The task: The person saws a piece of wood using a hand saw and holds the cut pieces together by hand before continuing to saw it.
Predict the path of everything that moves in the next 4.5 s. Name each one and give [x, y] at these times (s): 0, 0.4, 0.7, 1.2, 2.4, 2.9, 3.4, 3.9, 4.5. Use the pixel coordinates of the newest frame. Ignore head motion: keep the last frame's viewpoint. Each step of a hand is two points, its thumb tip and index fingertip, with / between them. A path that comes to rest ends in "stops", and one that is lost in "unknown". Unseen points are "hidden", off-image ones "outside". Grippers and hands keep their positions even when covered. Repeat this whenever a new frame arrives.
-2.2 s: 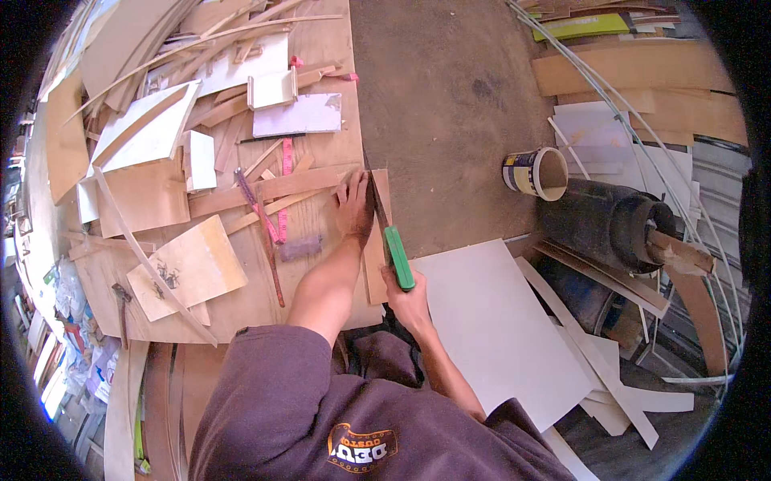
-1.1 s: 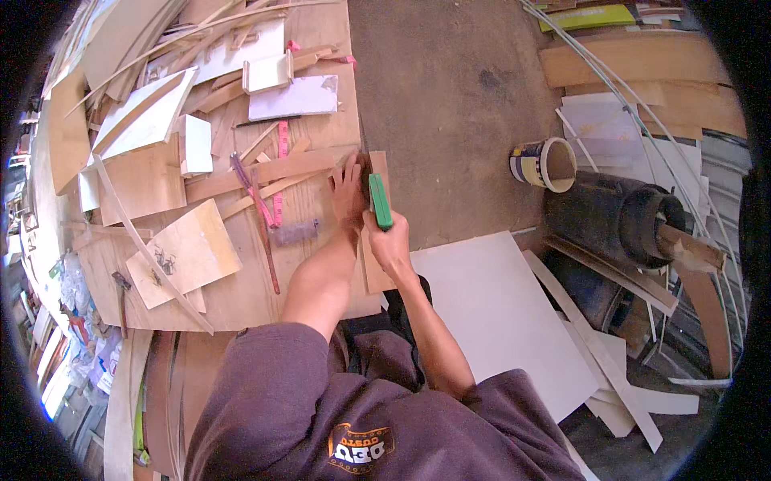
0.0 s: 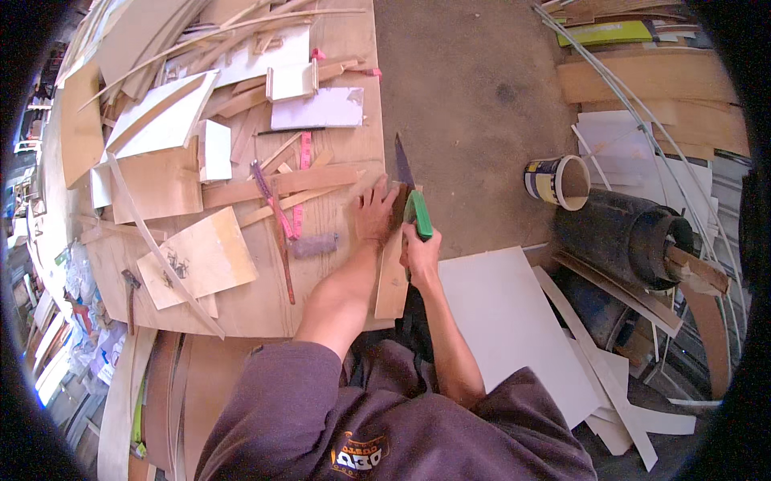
hand saw with green handle: [412, 197] [391, 197] [395, 183] [411, 183] [404, 194] [409, 181] [401, 188] [409, 209] [392, 169]
flat wooden board with saw cut: [395, 255] [393, 256] [391, 249] [394, 246] [389, 243] [394, 245] [396, 238] [390, 240] [398, 238]
left hand: [388, 206]/[394, 190] [382, 202]/[378, 186] [389, 194]/[382, 166] [396, 201]/[395, 173] [381, 198]/[383, 179] [391, 206]/[393, 188] [387, 194]/[382, 169] [376, 197]/[373, 178] [386, 195]/[383, 173]
right hand: [404, 225]/[407, 235] [383, 215]/[389, 226] [383, 197]/[389, 211] [395, 207]/[400, 220] [396, 222]/[403, 229] [401, 204]/[410, 217] [393, 203]/[404, 218] [414, 204]/[423, 224] [376, 154]/[390, 173]

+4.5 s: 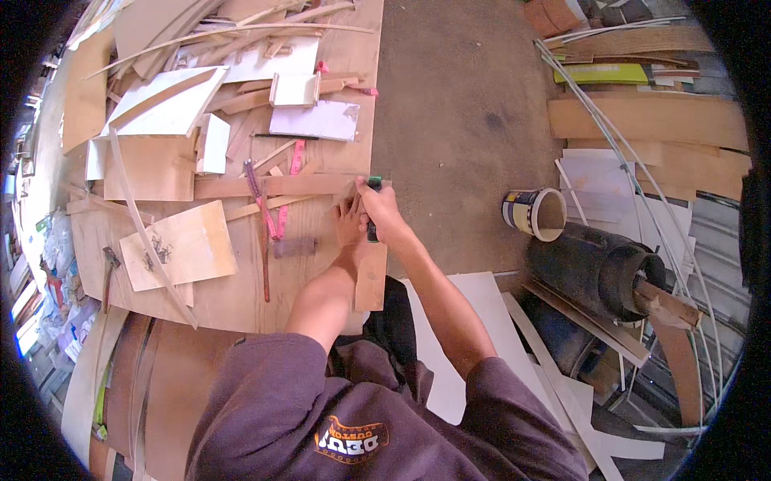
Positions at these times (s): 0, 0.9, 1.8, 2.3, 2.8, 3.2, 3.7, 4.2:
hand saw with green handle: [373, 188] [382, 201] [381, 207] [392, 211] [380, 205] [376, 196] [384, 196] [468, 201]
flat wooden board with saw cut: [372, 253] [370, 255] [372, 248] [379, 247] [371, 248] [368, 256] [369, 254] [406, 192]
left hand: [366, 211]/[365, 190] [369, 212]/[370, 192] [369, 211]/[373, 195] [373, 207]/[376, 191] [365, 208]/[367, 192] [365, 211]/[365, 189] [366, 207]/[362, 192] [404, 214]/[398, 202]
right hand: [361, 173]/[371, 191] [378, 165]/[384, 189] [383, 184]/[393, 202] [400, 181]/[407, 203] [385, 191]/[394, 209] [371, 184]/[377, 205] [390, 197]/[394, 219] [508, 227]/[492, 249]

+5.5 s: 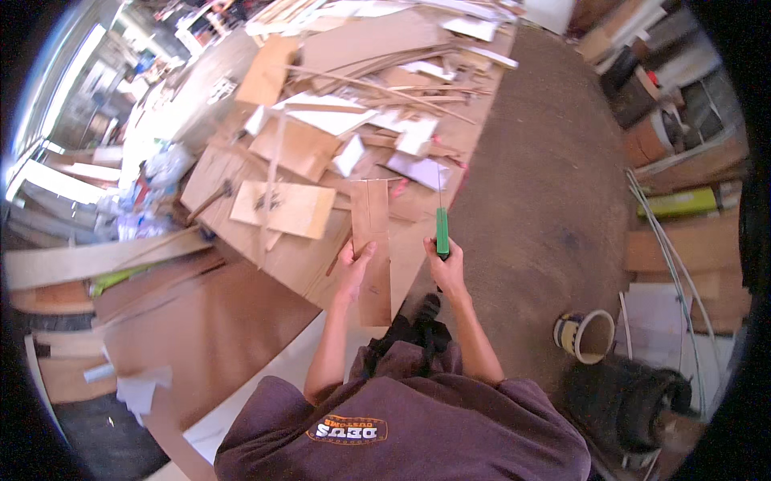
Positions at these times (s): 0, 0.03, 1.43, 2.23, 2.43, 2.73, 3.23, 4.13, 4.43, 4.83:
hand saw with green handle: [442, 214] [432, 213] [386, 221] [406, 230] stops
flat wooden board with saw cut: [372, 253] [366, 254] [433, 250] [461, 279] [459, 279] [461, 273] [478, 263] [519, 322] [525, 316] [526, 314]
left hand: [372, 244]/[369, 234] [366, 246]/[362, 239] [397, 252]/[398, 241] [410, 297]/[411, 281] [415, 293]/[415, 280] [420, 295]/[419, 283] [429, 246]/[418, 226] [538, 262]/[535, 242] [545, 260]/[541, 241] [541, 257]/[542, 246]
right hand: [426, 238]/[430, 246] [417, 239]/[423, 247] [422, 291]/[439, 266] [454, 302]/[468, 275] [452, 300]/[466, 276] [454, 299]/[467, 274] [476, 305]/[493, 281] [533, 302]/[575, 253] [562, 283]/[583, 250] [562, 281]/[585, 259]

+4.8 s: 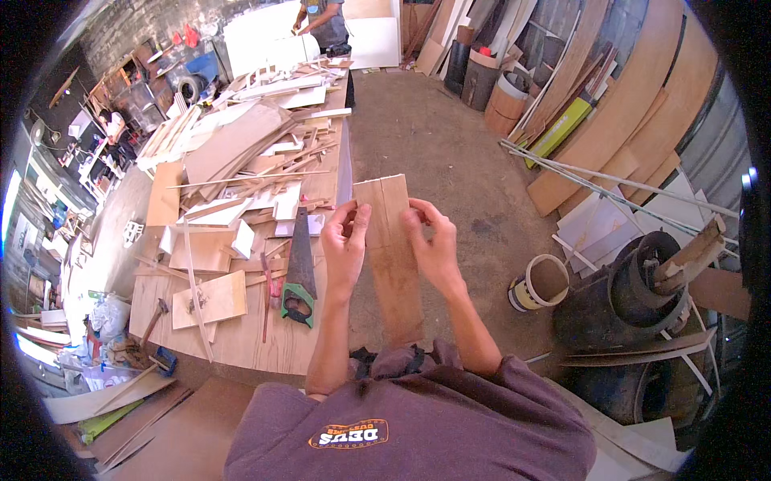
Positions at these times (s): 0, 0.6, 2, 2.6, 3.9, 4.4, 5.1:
flat wooden board with saw cut: [392, 259] [402, 265] [384, 252] [374, 283] [392, 287] [357, 295] [285, 272]
left hand: [366, 208]/[369, 205] [388, 224]/[383, 213] [372, 259]/[374, 244] [344, 239]/[340, 227] [367, 258]/[374, 257] [340, 285]/[340, 278] [269, 268]/[268, 249]
right hand: [402, 218]/[411, 193] [423, 196]/[420, 192] [395, 250]/[400, 244] [383, 266]/[385, 263] [398, 247]/[395, 249] [358, 265]/[367, 252] [296, 246]/[283, 246]

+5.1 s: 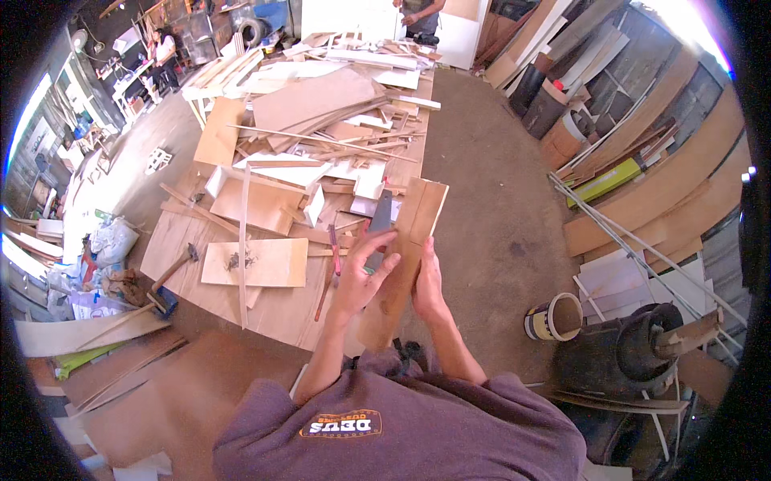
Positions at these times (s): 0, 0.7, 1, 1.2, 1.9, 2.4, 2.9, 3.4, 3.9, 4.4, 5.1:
hand saw with green handle: [381, 216] [381, 216] [363, 247] [370, 247] [440, 256] [447, 253] [434, 224] [430, 223] [446, 226] [424, 277] [427, 283]
flat wooden board with saw cut: [402, 262] [343, 275] [297, 304] [303, 315] [388, 297] [390, 309] [394, 311] [398, 317] [402, 313] [397, 309] [401, 305]
left hand: [398, 257]/[395, 236] [330, 259]/[334, 258] [288, 286]/[292, 290] [291, 295]/[295, 297] [388, 275]/[383, 267] [395, 287]/[389, 278] [399, 288]/[397, 277] [400, 286]/[394, 276] [399, 281]/[393, 272] [396, 277]/[391, 267] [403, 323]/[390, 296]
right hand: [428, 240]/[401, 234] [392, 254]/[390, 263] [359, 297]/[367, 286] [356, 301]/[368, 277] [454, 304]/[465, 289] [440, 298]/[449, 288] [432, 276]/[441, 266] [425, 275]/[433, 266] [439, 275]/[446, 262] [412, 301]/[416, 294] [413, 300]/[420, 296]

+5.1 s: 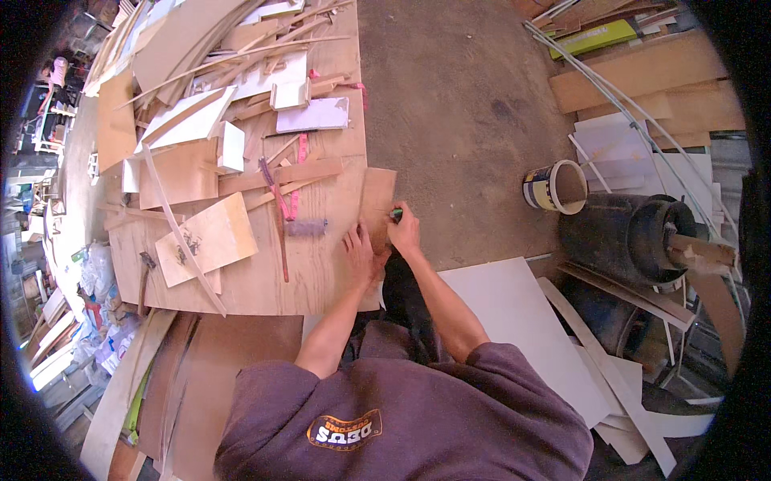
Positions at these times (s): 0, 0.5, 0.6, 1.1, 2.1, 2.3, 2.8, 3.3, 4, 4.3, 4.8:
hand saw with green handle: [395, 214] [442, 214] [441, 207] [433, 205] [433, 211] [433, 209] [405, 219] [417, 219] [395, 223] [401, 222] [411, 216]
flat wooden board with saw cut: [375, 226] [355, 231] [356, 229] [358, 233] [358, 233] [358, 232] [360, 234] [355, 235] [357, 234] [359, 233] hidden
left hand: [383, 246]/[358, 219] [363, 228]/[358, 210] [361, 219]/[357, 209] stops
right hand: [387, 216]/[395, 208] [459, 204]/[463, 206] [465, 199]/[469, 201] [462, 195]/[465, 198] [471, 195]/[472, 199] [470, 193]/[470, 196] [435, 194]/[436, 200] [453, 184]/[447, 194] [433, 190]/[437, 197] [431, 190]/[435, 195] [438, 187]/[439, 196]

